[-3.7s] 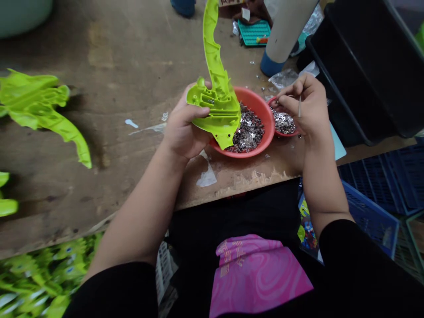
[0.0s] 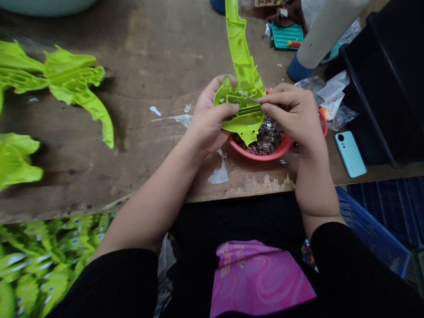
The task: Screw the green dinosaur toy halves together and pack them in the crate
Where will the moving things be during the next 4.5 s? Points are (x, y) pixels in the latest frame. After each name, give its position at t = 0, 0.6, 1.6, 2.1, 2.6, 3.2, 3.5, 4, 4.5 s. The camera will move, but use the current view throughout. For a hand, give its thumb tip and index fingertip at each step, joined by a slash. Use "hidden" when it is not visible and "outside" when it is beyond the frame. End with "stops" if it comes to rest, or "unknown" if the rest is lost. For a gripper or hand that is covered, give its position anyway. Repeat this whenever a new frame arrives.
green dinosaur toy half: (244, 99) (251, 106) (255, 108) (253, 111) (243, 107) (249, 111) (243, 110) (248, 107) (289, 109)
clear-handled screwdriver: (265, 103) (265, 115) (264, 114) (307, 104) (284, 102) (283, 109) (283, 112) (299, 97) (321, 107)
left hand: (242, 109)/(232, 85) (249, 110)/(238, 97) (261, 115)/(244, 105) (259, 122)/(243, 98) (258, 119)/(249, 99) (259, 116)/(241, 106) (258, 116)/(247, 108) (242, 106)/(237, 99) (258, 95)/(248, 71)
right hand: (257, 104)/(253, 103) (257, 119)/(265, 119) (251, 114)/(267, 117) (311, 80)/(257, 112) (245, 85)/(254, 116) unknown

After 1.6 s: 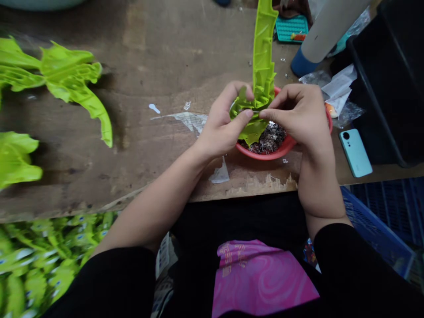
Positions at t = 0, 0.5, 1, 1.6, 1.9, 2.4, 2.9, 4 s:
green dinosaur toy half: (257, 104) (255, 107) (244, 103) (251, 107) (245, 107) (250, 103) (294, 106) (336, 274)
green dinosaur toy half: (69, 76) (69, 76) (69, 76) (69, 76) (69, 76) (69, 76) (69, 76) (222, 130)
clear-handled screwdriver: (266, 110) (314, 99) (289, 97) (287, 105) (287, 108) (305, 92) (327, 104) hidden
left hand: (263, 112)/(245, 101) (261, 119)/(245, 93) (261, 116)/(250, 95) (261, 113)/(242, 102) (260, 112)/(248, 104) (243, 102)/(239, 95) (261, 90)/(249, 64) (209, 127)/(230, 96)
right hand: (253, 111)/(270, 114) (320, 72)/(259, 108) (246, 79)/(256, 113) unknown

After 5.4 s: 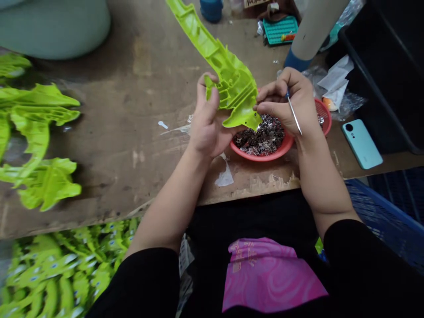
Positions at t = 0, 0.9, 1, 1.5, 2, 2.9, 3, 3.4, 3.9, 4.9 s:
green dinosaur toy half: hidden (237, 93) (239, 96) (242, 100) (241, 101) (236, 90) (234, 89) (238, 97) (243, 107) (245, 134)
clear-handled screwdriver: (290, 102) (281, 108) (282, 108) (279, 111) (279, 111) (315, 115) (321, 110) (341, 100) (302, 89) (278, 106)
small metal clip: (256, 108) (247, 104) (249, 102) (247, 105) (248, 106) hidden hidden hidden hidden hidden
small metal clip: hidden hidden hidden hidden hidden hidden hidden (306, 100) (262, 94) (253, 105)
right hand: (251, 108)/(282, 95) (247, 103)/(270, 105) (247, 103)/(267, 104) (242, 109)/(266, 108) (247, 105)/(268, 109) (302, 122)/(311, 114) (304, 118)/(315, 111) (301, 103)/(328, 93) (262, 90)/(290, 88) (249, 112)/(264, 110)

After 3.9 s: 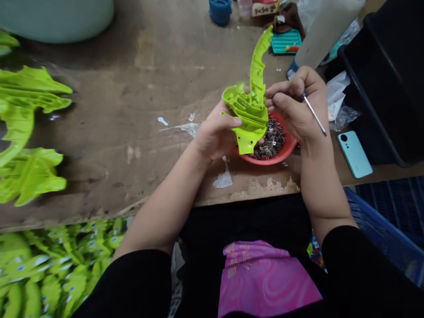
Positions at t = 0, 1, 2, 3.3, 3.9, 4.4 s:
green dinosaur toy half: (250, 111) (252, 137) (252, 113) (260, 121) (260, 124) (264, 128)
clear-handled screwdriver: (307, 100) (283, 113) (267, 117) (305, 114) (299, 121) (303, 112)
small metal clip: (268, 101) (259, 110) hidden hidden hidden hidden
left hand: (246, 123)/(250, 94) (250, 137)/(262, 123) (263, 109)/(242, 105) (269, 127)/(256, 113) (263, 127)/(254, 119) (256, 126)/(254, 118)
right hand: (269, 97)/(295, 97) (256, 117)/(269, 115) (255, 120)/(277, 118) (281, 98)/(265, 124) (269, 103)/(261, 119) (300, 100)/(277, 98)

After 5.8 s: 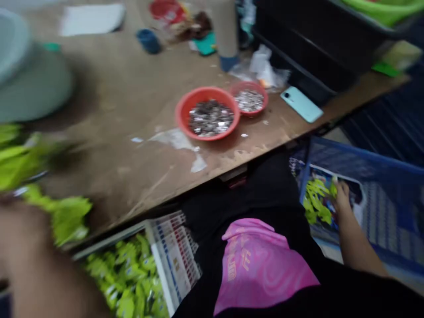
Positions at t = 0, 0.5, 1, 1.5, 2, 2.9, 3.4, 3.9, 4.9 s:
green dinosaur toy half: (17, 163) (190, 124) (183, 90) (159, 100) (184, 109) (169, 103) (185, 107) stops
clear-handled screwdriver: hidden hidden hidden (212, 102) (209, 90) (213, 116) (207, 90) (203, 100) (256, 72)
small metal clip: hidden hidden hidden hidden (194, 98) (205, 121) (189, 104) (183, 107) hidden

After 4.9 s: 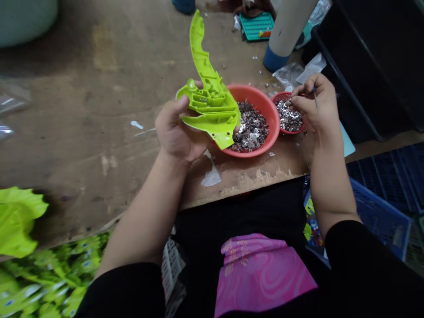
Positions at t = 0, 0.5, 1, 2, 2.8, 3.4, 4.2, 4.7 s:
green dinosaur toy half: (212, 102) (226, 140) (228, 144) (219, 105) (224, 110) (224, 109) (219, 111) (223, 114)
clear-handled screwdriver: (315, 93) (261, 104) (265, 104) (230, 88) (242, 111) (239, 110) (247, 106) (269, 93)
left hand: (190, 92)/(200, 93) (204, 128)/(240, 120) (211, 134)/(244, 121) (217, 111)/(204, 97) (227, 109)/(210, 102) (237, 114)/(212, 106) (233, 113)/(214, 105) (233, 113)/(211, 107)
right hand: (288, 102)/(308, 92) (237, 114)/(258, 127) (226, 125)/(255, 125) (229, 91)/(241, 101) (231, 113)/(254, 107) (226, 112)/(253, 107) (204, 104)/(228, 121) (219, 84)/(226, 110)

